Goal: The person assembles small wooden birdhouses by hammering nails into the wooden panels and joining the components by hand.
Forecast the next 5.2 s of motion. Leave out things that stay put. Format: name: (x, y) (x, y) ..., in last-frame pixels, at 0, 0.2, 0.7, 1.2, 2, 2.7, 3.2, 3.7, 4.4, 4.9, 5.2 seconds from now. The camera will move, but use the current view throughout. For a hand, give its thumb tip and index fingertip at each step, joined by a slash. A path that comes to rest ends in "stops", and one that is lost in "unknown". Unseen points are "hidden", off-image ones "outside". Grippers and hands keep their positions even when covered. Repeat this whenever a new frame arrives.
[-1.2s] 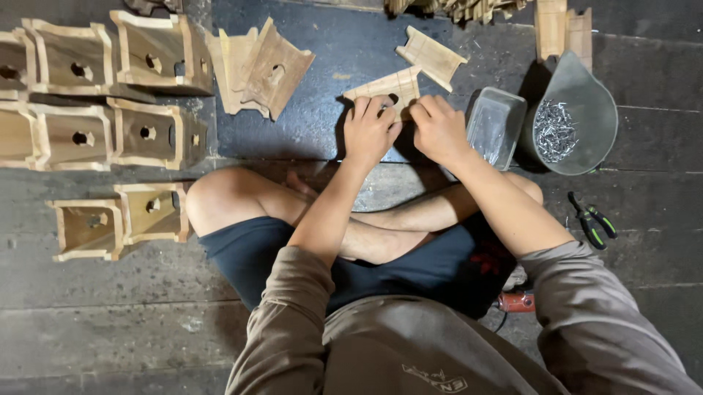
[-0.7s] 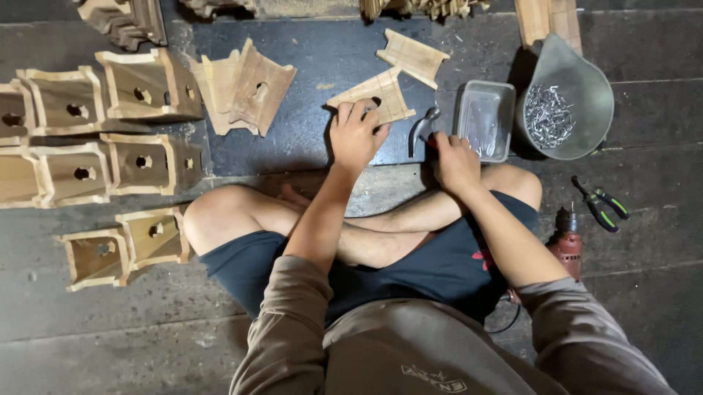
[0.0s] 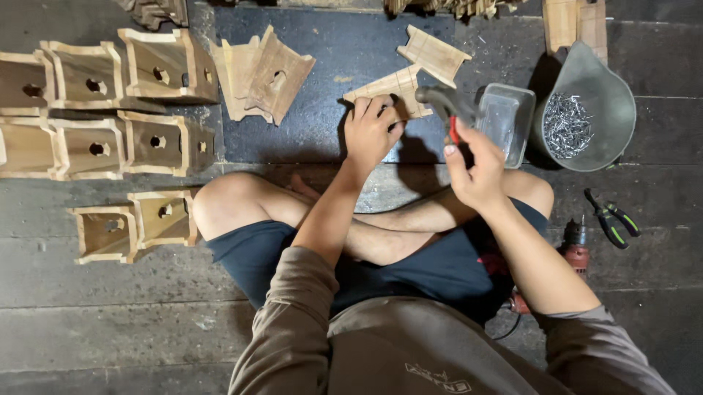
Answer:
claw hammer with red and black handle: (450, 121) (443, 120) (443, 131) (454, 129) (431, 129) (454, 134) (429, 158) (423, 164) stops
left hand: (398, 119)/(389, 119) (400, 122)/(392, 118) (399, 120)/(392, 117) (395, 126)/(389, 117) (397, 124)/(392, 117) (399, 124)/(389, 115) (385, 124)/(386, 108) (366, 116)/(351, 107) (374, 129)/(362, 119) (378, 129)/(365, 119) (379, 130)/(367, 121)
right hand: (451, 147)/(456, 122) (444, 143)/(447, 124) (440, 148)/(442, 132) (452, 151)/(454, 137) (432, 149)/(430, 132) (453, 159)/(460, 137) (436, 176)/(432, 159) (480, 137)/(485, 126) (509, 121)/(511, 112) (482, 155)/(485, 150) (499, 136)/(493, 128)

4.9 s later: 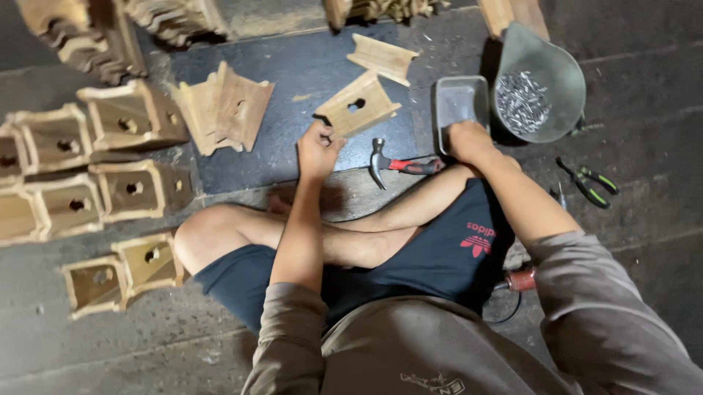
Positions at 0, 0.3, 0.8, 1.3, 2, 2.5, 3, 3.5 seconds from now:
small metal nail: hidden hidden hidden (470, 112) (458, 108) (356, 119) (349, 132) hidden
right hand: (450, 146)/(452, 140) (461, 124)/(454, 118) (472, 115)/(467, 105) (474, 110)/(474, 107) (458, 105)/(461, 102) (364, 125)/(356, 120) (363, 127)/(357, 131) (354, 128)/(354, 129)

